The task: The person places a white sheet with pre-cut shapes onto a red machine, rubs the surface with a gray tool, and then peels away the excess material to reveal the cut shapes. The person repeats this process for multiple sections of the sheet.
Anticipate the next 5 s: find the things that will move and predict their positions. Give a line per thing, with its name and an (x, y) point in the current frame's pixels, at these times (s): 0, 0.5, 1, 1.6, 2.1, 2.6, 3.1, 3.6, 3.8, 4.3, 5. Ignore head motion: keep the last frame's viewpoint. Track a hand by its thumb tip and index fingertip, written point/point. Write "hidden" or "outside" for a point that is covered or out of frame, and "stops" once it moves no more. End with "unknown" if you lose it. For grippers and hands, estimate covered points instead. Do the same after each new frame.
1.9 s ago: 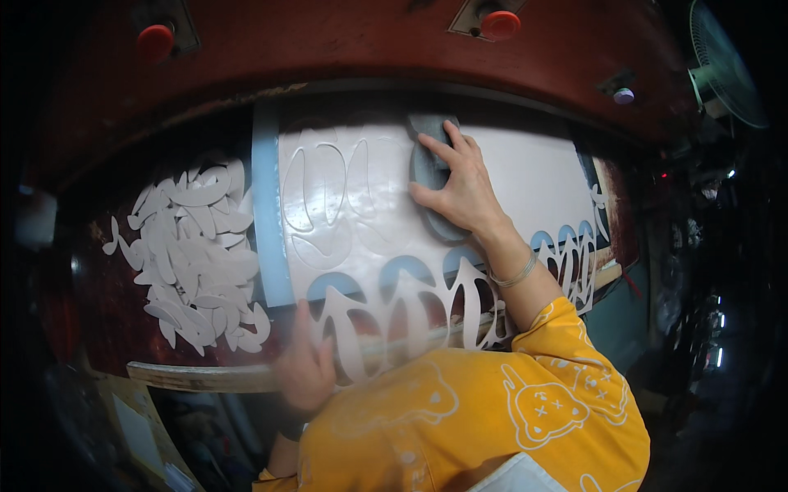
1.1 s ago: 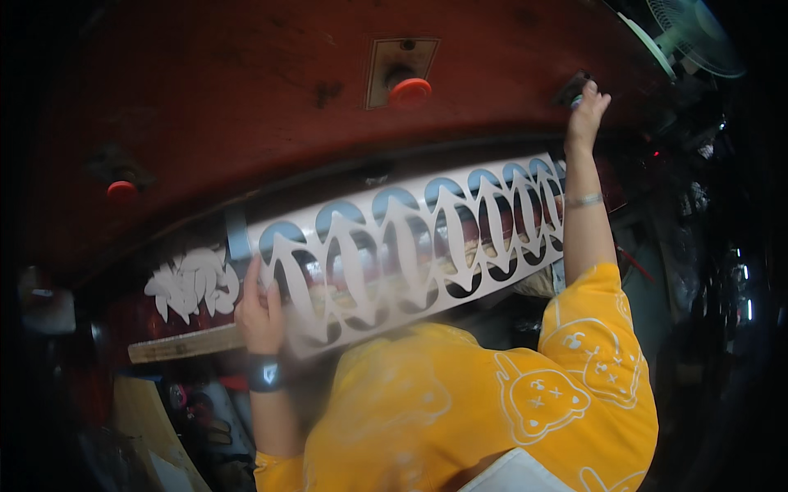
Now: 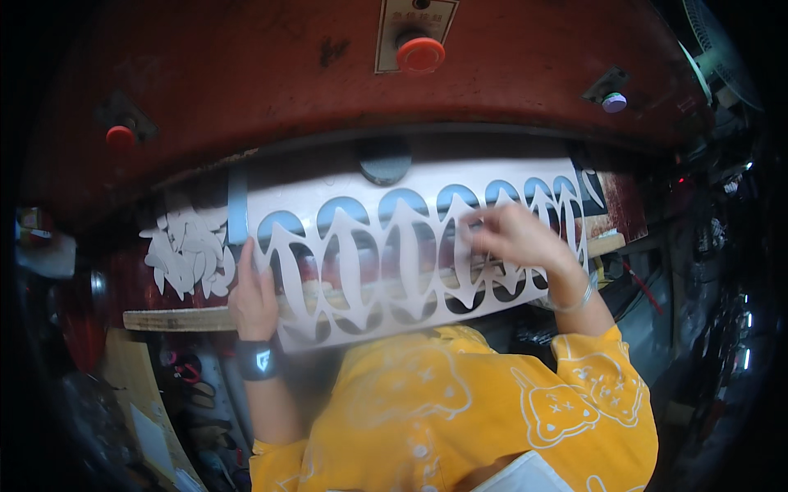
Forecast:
gray sole-shaped cutting die: (385, 157) (398, 131) (434, 135) (439, 158) (433, 150) (428, 142) (422, 135) (476, 129) (477, 133) (481, 149) (481, 149)
large white sheet with cutouts: (406, 221) (385, 192) (390, 189) (415, 215) (426, 242) (423, 241) (402, 198) (395, 192) (395, 190) (411, 216) (424, 234)
left hand: (264, 272)/(247, 239) (266, 285)/(248, 251) (267, 286)/(249, 252) (258, 279)/(255, 258) (259, 272)/(253, 241) (258, 267)/(250, 234) (258, 285)/(250, 263) (262, 290)/(250, 265) (261, 287)/(248, 256) (255, 276)/(251, 249) (254, 266)/(251, 239)
right hand: (470, 241)/(467, 214) (385, 139)/(388, 100) (418, 145)/(424, 105) (617, 77)/(640, 91) (478, 278)/(485, 261) (479, 282)/(489, 260) (410, 145)/(426, 104) (466, 140)/(471, 106) (468, 144)/(475, 114) (600, 63)/(631, 78) (478, 277)/(484, 256)

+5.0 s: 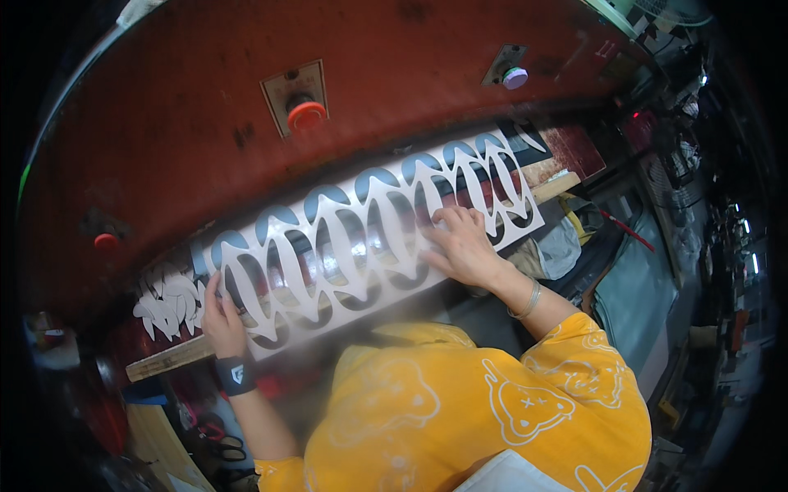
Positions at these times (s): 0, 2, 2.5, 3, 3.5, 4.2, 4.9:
gray sole-shaped cutting die: (401, 135) (401, 135) (408, 123) (414, 113) (421, 103) (445, 86) (444, 95)
large white sheet with cutouts: (363, 228) (354, 209) (371, 225) (373, 215) (360, 163) (371, 159) (361, 154)
left hand: (225, 297)/(217, 273) (226, 302)/(220, 282) (221, 301)/(217, 278) (217, 296)/(211, 272) (335, 191)/(333, 152) (341, 192)/(338, 156) (319, 190)/(317, 164)
right hand: (428, 254)/(428, 233) (484, 18)/(527, 11) (448, 241)/(449, 226) (443, 246)/(446, 229) (419, 125)/(428, 96) (449, 114)/(446, 93) (457, 93)/(455, 84)

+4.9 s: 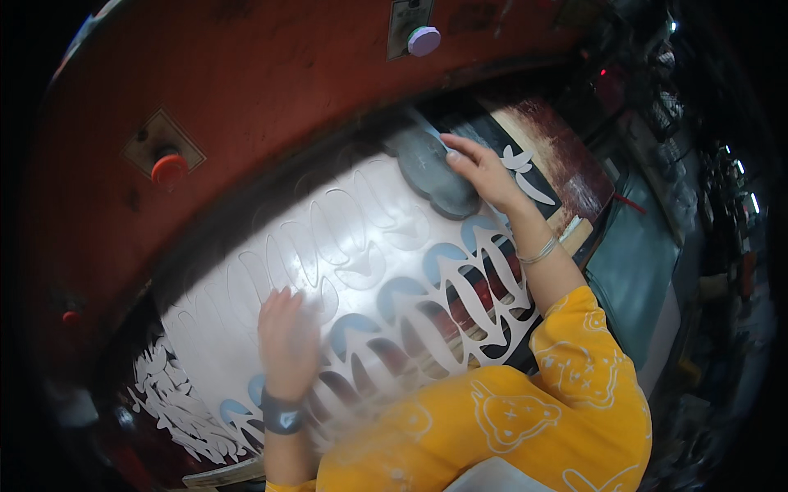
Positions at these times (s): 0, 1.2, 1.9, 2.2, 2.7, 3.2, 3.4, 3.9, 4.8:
gray sole-shaped cutting die: (430, 169) hidden (470, 231) (482, 249) (561, 259) (567, 271) stops
large white sheet with cutouts: (345, 277) (387, 321) (411, 355) (392, 356) (383, 344) (449, 393) (452, 386) (452, 398) (467, 420)
stack of white V-shaped cutouts: hidden hidden hidden hidden hidden hidden hidden (533, 362) (491, 388)
left hand: (311, 335)/(298, 305) (325, 394)/(314, 387) (373, 437)/(358, 423) (328, 488)/(312, 477) outside/(296, 488) outside (387, 475)/(373, 466) (520, 360)/(517, 354) (483, 395)/(477, 379)
right hand: (447, 162)/(440, 142) (496, 269)/(499, 253) (518, 273)/(523, 247) (486, 292)/(495, 252) (567, 283)/(573, 263) (566, 378)/(564, 374) (548, 328)/(539, 334) (545, 344)/(533, 342) (546, 372)/(531, 374)

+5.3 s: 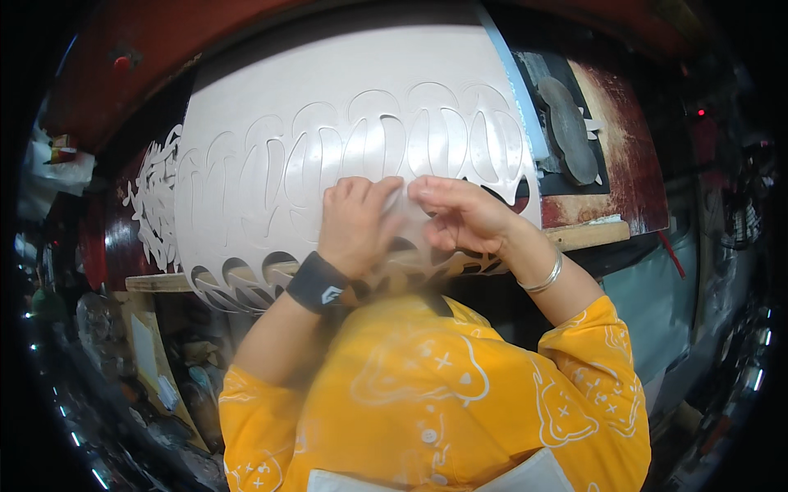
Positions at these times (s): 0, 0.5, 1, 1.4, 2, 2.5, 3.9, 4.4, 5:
large white sheet with cutouts: (351, 160) (341, 159) (349, 162) (354, 165) (354, 173) (329, 164) (331, 156) (334, 152) (314, 160)
stack of white V-shaped cutouts: (392, 202) (382, 190) (394, 197) (324, 174) (216, 156) (318, 203) (344, 188) (345, 174) (197, 162)
left hand: (391, 211)/(396, 178) (390, 198)/(394, 176) (394, 205)/(403, 183) (307, 156)/(308, 132) (197, 149)/(184, 131) (313, 208)/(327, 182) (352, 199)/(354, 157) (333, 188)/(349, 155) (201, 163)/(189, 139)
right hand: (418, 201)/(410, 208) (439, 204)/(431, 209) (447, 196)/(430, 203) (454, 184)/(432, 194) (481, 178)/(452, 176) (371, 235)/(362, 219) (390, 164)/(378, 187) (400, 165)/(386, 181) (371, 213)/(372, 206)

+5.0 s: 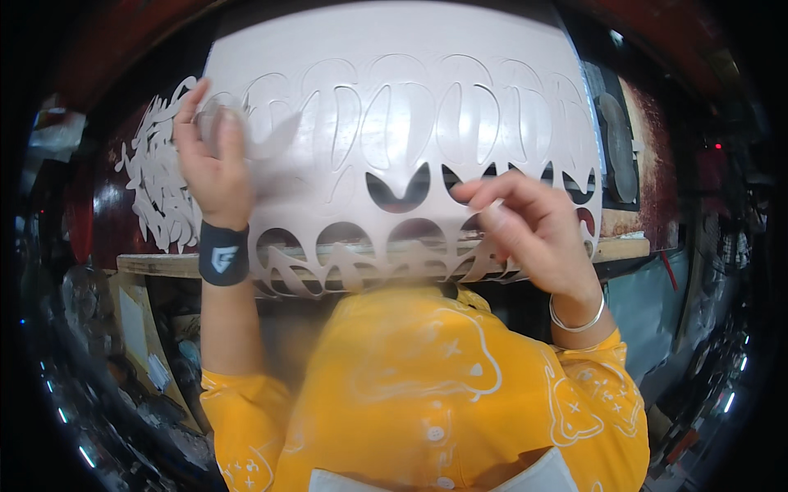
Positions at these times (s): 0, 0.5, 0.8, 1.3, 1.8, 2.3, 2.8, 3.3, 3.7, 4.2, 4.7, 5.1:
large white sheet with cutouts: (400, 141) (356, 138) (341, 144) (319, 146) (282, 151) (296, 147) (274, 118) (336, 103) (321, 105) (313, 106) (320, 101) (332, 113)
stack of white V-shaped cutouts: (228, 123) (339, 191) (229, 143) (288, 198) (204, 200) (174, 190) (140, 154) stops
bunch of white curved and leaf-shaped cutouts: hidden hidden hidden hidden hidden hidden hidden (214, 103) (209, 113) (211, 133) (250, 100) (273, 8)
left hand: (233, 124)/(218, 92) (348, 194)/(348, 162) (232, 136)/(236, 112) (288, 203)/(284, 173) (209, 197)/(200, 173) (168, 177)/(165, 152) (169, 142)/(180, 133) (204, 113)/(227, 101) (199, 114)/(225, 100) (191, 143)/(216, 118) (179, 135)/(216, 111) (201, 141)/(226, 121)
right hand: (470, 217)/(463, 206) (377, 171)/(358, 179) (379, 240)/(362, 219) (309, 175)/(293, 185) (233, 232)/(238, 227) (254, 237)/(259, 233) (255, 270)/(255, 257) (218, 110)/(219, 84) (217, 111)/(205, 100) (204, 145)/(214, 120) (227, 119)/(243, 117) (236, 28)/(248, 31)

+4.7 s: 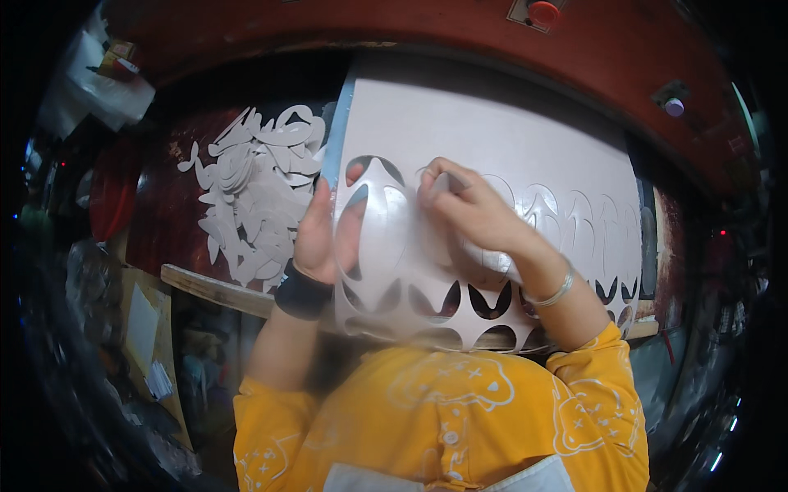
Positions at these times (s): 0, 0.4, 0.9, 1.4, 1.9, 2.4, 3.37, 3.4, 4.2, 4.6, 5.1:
large white sheet with cutouts: (486, 203) (486, 213) (490, 210) (493, 204) (490, 211) (499, 206) (499, 206) (501, 206) (506, 207) (516, 202) (519, 207)
bunch of white curved and leaf-shaped cutouts: (443, 186) (537, 143) (446, 181) (441, 219) (644, 190) (556, 233) (527, 254) (526, 253) (536, 265) (602, 224) (608, 261)
left hand: (321, 177)/(367, 167) (343, 192)/(374, 181) (380, 173)/(385, 177) (404, 211)/(414, 202) (427, 211)/(454, 218) (435, 207)/(462, 208) (441, 204)/(456, 220) (440, 202)/(456, 217) (476, 208)/(493, 213) (506, 220)/(533, 219) (495, 206)/(519, 204)
right hand: (419, 196)/(423, 195) (506, 141)/(492, 137) (436, 180)/(443, 163) (425, 236)/(448, 208) (653, 157)/(626, 148) (530, 220)/(536, 191) (505, 257)/(505, 225) (503, 256)/(505, 223) (529, 251)/(536, 230) (597, 205)/(589, 167) (614, 232)/(607, 215)

